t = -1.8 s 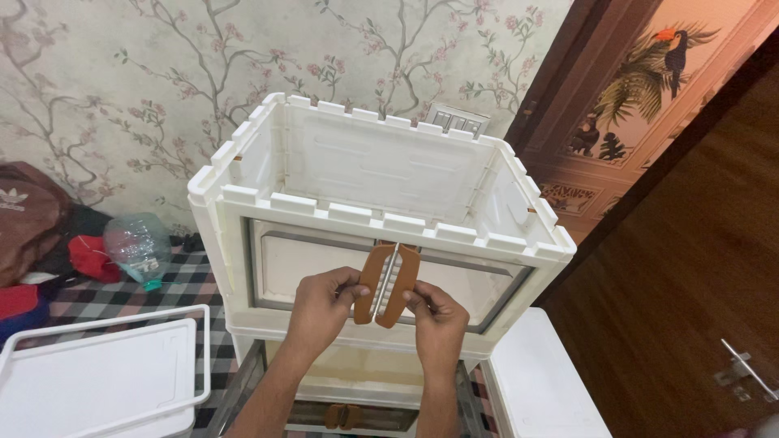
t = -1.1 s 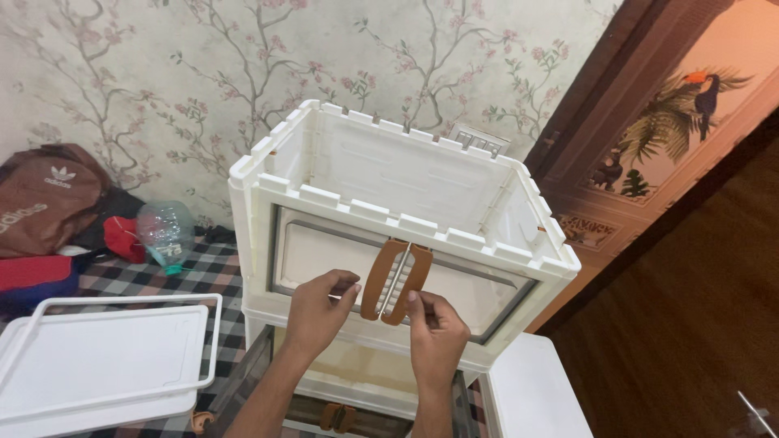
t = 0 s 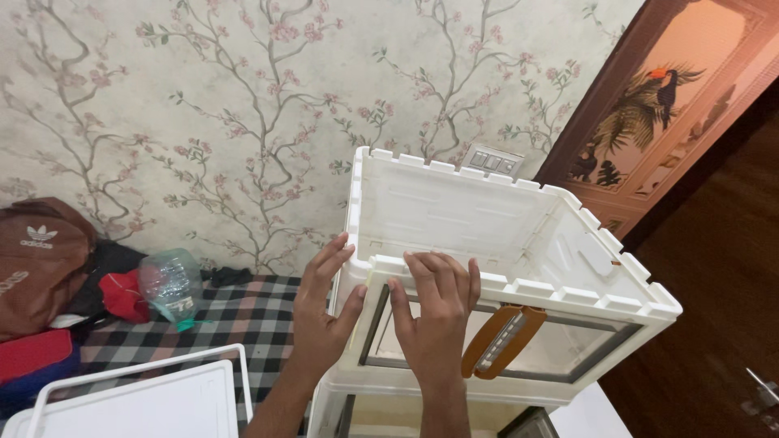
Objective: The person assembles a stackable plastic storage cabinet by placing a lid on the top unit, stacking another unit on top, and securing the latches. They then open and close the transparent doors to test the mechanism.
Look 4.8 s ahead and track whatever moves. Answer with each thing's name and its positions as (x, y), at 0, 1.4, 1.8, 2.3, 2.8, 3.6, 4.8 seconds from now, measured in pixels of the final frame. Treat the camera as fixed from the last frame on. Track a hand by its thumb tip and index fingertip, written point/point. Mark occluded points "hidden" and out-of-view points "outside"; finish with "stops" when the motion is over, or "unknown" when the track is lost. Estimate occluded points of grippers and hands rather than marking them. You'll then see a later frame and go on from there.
white rectangular plastic rim frame: (140, 414) (140, 414) (140, 414) (140, 414) (140, 414) (140, 414) (161, 406)
left hand: (363, 288)/(349, 249) (358, 306)/(337, 253) (338, 343)/(324, 293) outside/(309, 410) outside outside outside
right hand: (390, 282)/(405, 255) (390, 317)/(405, 283) (417, 379)/(435, 347) outside outside outside (248, 425)/(266, 402)

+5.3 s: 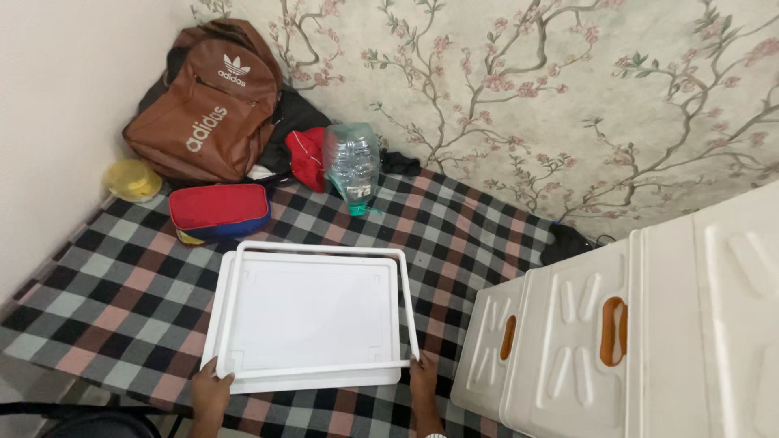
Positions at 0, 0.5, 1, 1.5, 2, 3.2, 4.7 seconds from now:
white rectangular plastic rim frame: (319, 310) (307, 315) (272, 305) (255, 330) outside outside hidden
left hand: (236, 374)/(221, 359) (208, 375)/(196, 354) (85, 407)/(68, 374) outside outside outside outside
right hand: (410, 352)/(406, 348) (425, 367)/(426, 362) (438, 431)/(441, 418) outside outside outside outside

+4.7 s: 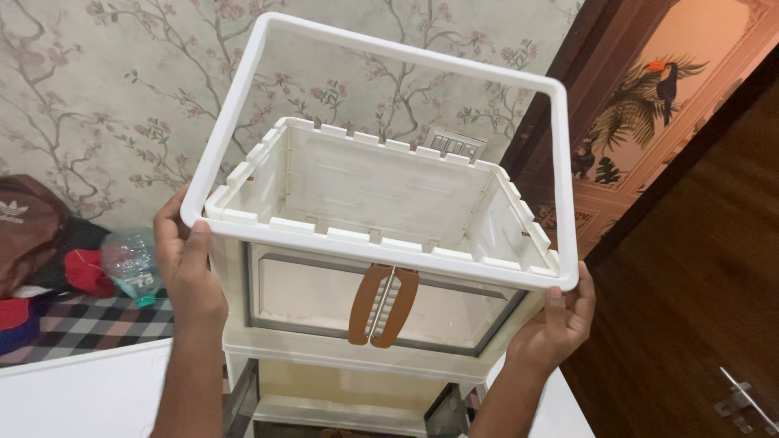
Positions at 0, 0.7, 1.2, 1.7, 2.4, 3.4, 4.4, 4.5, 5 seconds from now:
white rectangular plastic rim frame: (389, 152) (392, 169) (389, 186) (390, 186) (391, 188) (384, 190) (382, 195) (384, 193) (382, 185)
left hand: (203, 223)/(191, 190) (204, 207)/(200, 183) (213, 204)/(205, 187) (222, 207)/(224, 190) (233, 206)/(221, 200) (238, 207)/(235, 195) (232, 201)/(238, 191) (233, 202)/(238, 193) (210, 241)/(209, 206)
right hand: (552, 289)/(580, 267) (565, 282)/(581, 264) (561, 277)/(576, 258) (562, 275)/(569, 255) (560, 272)/(570, 265) (567, 270)/(553, 255) (568, 275)/(561, 253) (569, 277)/(560, 254) (538, 304)/(545, 285)

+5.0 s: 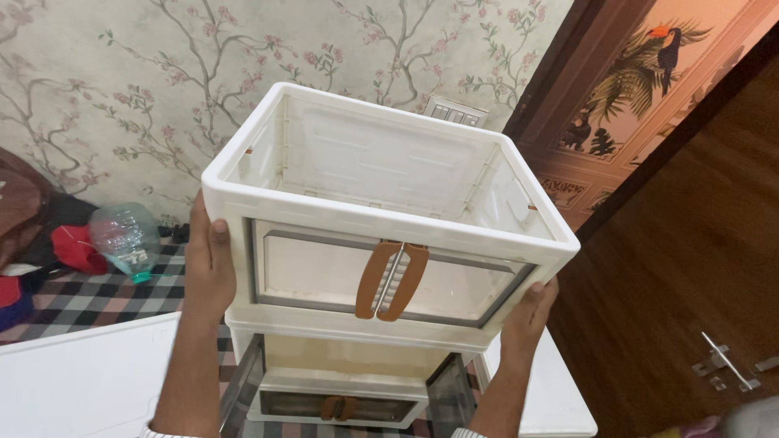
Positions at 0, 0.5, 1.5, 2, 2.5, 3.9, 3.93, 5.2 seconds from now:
tinted cabinet door with brown handle: (245, 384) (245, 384) (273, 390) (295, 391) (304, 368) (304, 361) (305, 362) (322, 355)
tinted cabinet door with brown handle: (450, 395) (450, 395) (436, 408) (436, 400) (412, 376) (415, 368) (415, 370) (421, 379)
left hand: (218, 220)/(213, 181) (226, 269)/(227, 244) (298, 395)/(273, 359) (325, 431)/(322, 422) (331, 394)/(331, 387) (341, 367)/(342, 361) (342, 367)/(343, 361) outside
right hand: (542, 283)/(547, 263) (483, 330)/(512, 320) (420, 415)/(439, 383) (404, 435)/(407, 436) (375, 399)/(376, 397) (377, 365)/(379, 362) (377, 364)/(378, 362) (440, 435)/(427, 429)

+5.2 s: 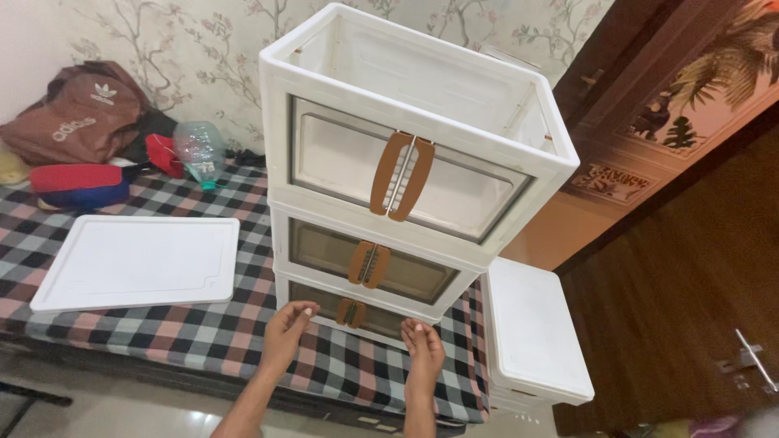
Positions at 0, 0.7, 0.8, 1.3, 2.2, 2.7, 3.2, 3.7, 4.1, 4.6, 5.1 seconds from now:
white plastic lid: (144, 260) (144, 260) (144, 260) (144, 260) (144, 260) (142, 242) (146, 251) (122, 252) (97, 242) (81, 207) (25, 149)
left hand: (308, 310)/(315, 305) (210, 302)/(213, 289) (164, 309)/(158, 285) (45, 317)/(24, 295) (76, 264)/(76, 259) (81, 276)/(72, 279) (61, 299)/(45, 298) (22, 277)/(10, 278) outside outside outside
right hand: (420, 325)/(411, 321) (337, 304)/(331, 304) (302, 301)/(296, 300) (214, 288)/(209, 289) (199, 238)/(204, 241) (211, 262)/(236, 265) (214, 273)/(238, 273) (209, 277)/(221, 281) (197, 257)/(212, 260) (188, 248)/(216, 249) (152, 255)/(198, 247)

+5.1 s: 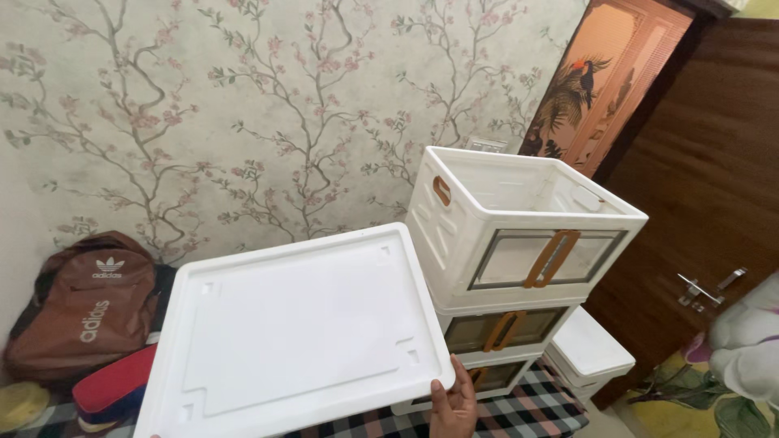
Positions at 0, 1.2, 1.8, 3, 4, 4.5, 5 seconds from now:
white plastic lid: (296, 335) (504, 296) (533, 244) (541, 185) (551, 195) (549, 190) (545, 186)
left hand: (155, 382)/(113, 390) (475, 336)/(476, 369) (474, 296)/(461, 278) (483, 240)/(462, 220) (515, 217)/(486, 203) (509, 203)/(487, 193) (496, 203)/(479, 194)
right hand: (436, 377)/(453, 358) (627, 380)/(620, 366) (659, 330)/(648, 321) (641, 251)/(637, 242) (654, 224)/(647, 214) (645, 223)/(643, 215) (640, 220)/(638, 214)

